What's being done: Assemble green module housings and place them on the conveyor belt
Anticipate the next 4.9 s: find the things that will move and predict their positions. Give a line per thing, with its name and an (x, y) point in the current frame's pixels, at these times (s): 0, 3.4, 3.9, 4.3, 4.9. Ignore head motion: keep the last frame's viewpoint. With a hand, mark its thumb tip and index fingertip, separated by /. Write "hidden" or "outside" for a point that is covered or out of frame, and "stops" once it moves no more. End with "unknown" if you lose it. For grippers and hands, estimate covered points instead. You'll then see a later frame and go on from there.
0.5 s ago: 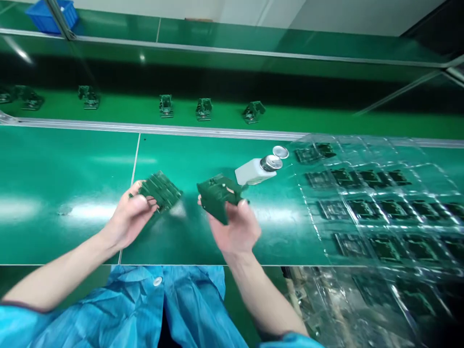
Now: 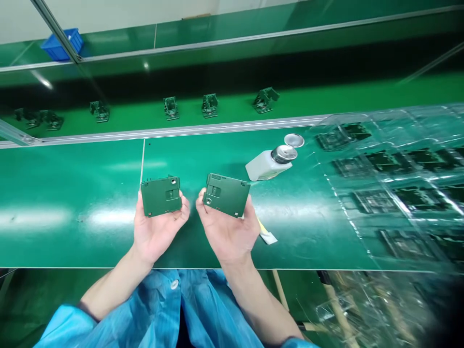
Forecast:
green module housing: (210, 105) (225, 116) (181, 216) (161, 221) (164, 220)
green module housing: (265, 100) (234, 108) (192, 205) (185, 218) (186, 215)
right hand: (251, 190)/(227, 187) (231, 114)/(229, 96) (186, 227)/(181, 199) (184, 230)/(190, 199) (183, 230)/(188, 202)

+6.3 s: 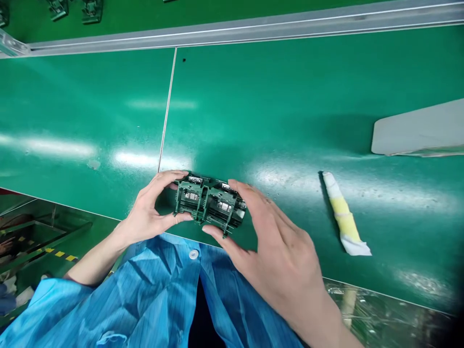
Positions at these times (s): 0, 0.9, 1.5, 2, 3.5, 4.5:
green module housing: (191, 197) (204, 217) (192, 206) (200, 214) (217, 170) (194, 157)
green module housing: (223, 208) (244, 220) (233, 222) (242, 226) (286, 203) (308, 170)
left hand: (191, 215)/(188, 175) (200, 229)/(201, 191) (199, 229)/(196, 183) (201, 233)/(202, 193) (212, 184)/(241, 174) (157, 137)/(205, 148)
right hand: (210, 218)/(226, 177) (224, 232)/(247, 191) (217, 230)/(243, 196) (220, 239)/(251, 199) (310, 258)/(324, 239) (411, 175)/(301, 152)

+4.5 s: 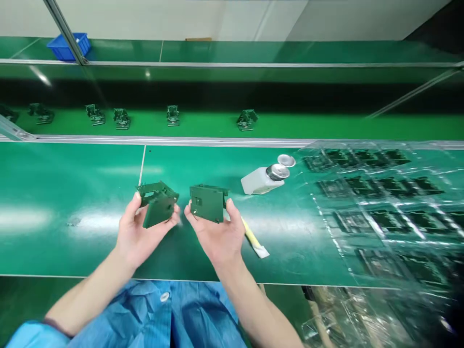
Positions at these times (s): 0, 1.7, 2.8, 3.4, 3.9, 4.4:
green module housing: (158, 203) outside (409, 175) hidden hidden hidden
green module housing: (208, 203) outside (441, 171) hidden hidden hidden
green module housing: (247, 120) (247, 120) (247, 120) (251, 121) (200, 120) (178, 225)
green module housing: (173, 116) (173, 116) (173, 116) (173, 116) (192, 122) (162, 222)
right hand: (225, 199)/(202, 195) outside outside (247, 125)/(243, 111) (190, 124)/(193, 111) (163, 229)/(170, 201)

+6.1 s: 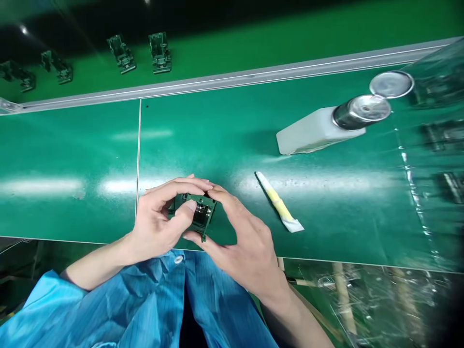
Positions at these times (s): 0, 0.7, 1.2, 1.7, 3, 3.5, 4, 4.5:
green module housing: (197, 214) (190, 211) (190, 216) (207, 221) (202, 224) (203, 237) (201, 229) (247, 182)
green module housing: (173, 204) (160, 205) (162, 208) (175, 222) (169, 219) (164, 237) (163, 229) (172, 179)
left hand: (196, 199)/(212, 192) (162, 222)/(161, 185) (161, 226)/(160, 186) (176, 248)/(179, 190) (165, 242)/(164, 193) (166, 258)/(161, 212) (164, 247)/(160, 209) (155, 192)/(154, 177)
right hand: (189, 222)/(202, 187) (173, 222)/(177, 185) (176, 228)/(177, 192) (191, 241)/(201, 194) (187, 238)/(199, 197) (177, 263)/(193, 214) (180, 251)/(193, 210) (238, 206)/(237, 219)

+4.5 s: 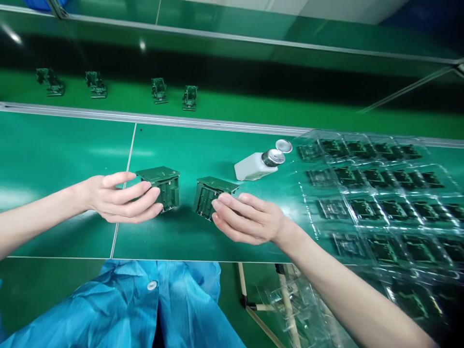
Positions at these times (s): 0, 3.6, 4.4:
green module housing: (190, 97) (190, 97) (178, 80)
left hand: (143, 200)/(145, 185) (168, 221)/(180, 217) unknown
right hand: (210, 212)/(208, 222) (309, 161)/(301, 133) (181, 100)/(181, 86)

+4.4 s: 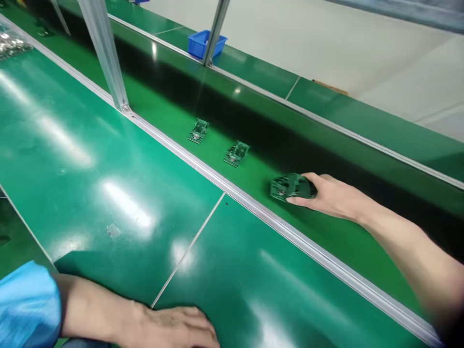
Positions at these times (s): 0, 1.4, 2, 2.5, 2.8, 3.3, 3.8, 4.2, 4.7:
green module housing: (302, 187) outside outside outside outside outside outside outside outside
green module housing: (283, 188) outside outside outside outside outside outside hidden hidden
right hand: (283, 199)/(290, 183) outside/(219, 335) outside outside outside outside outside outside outside

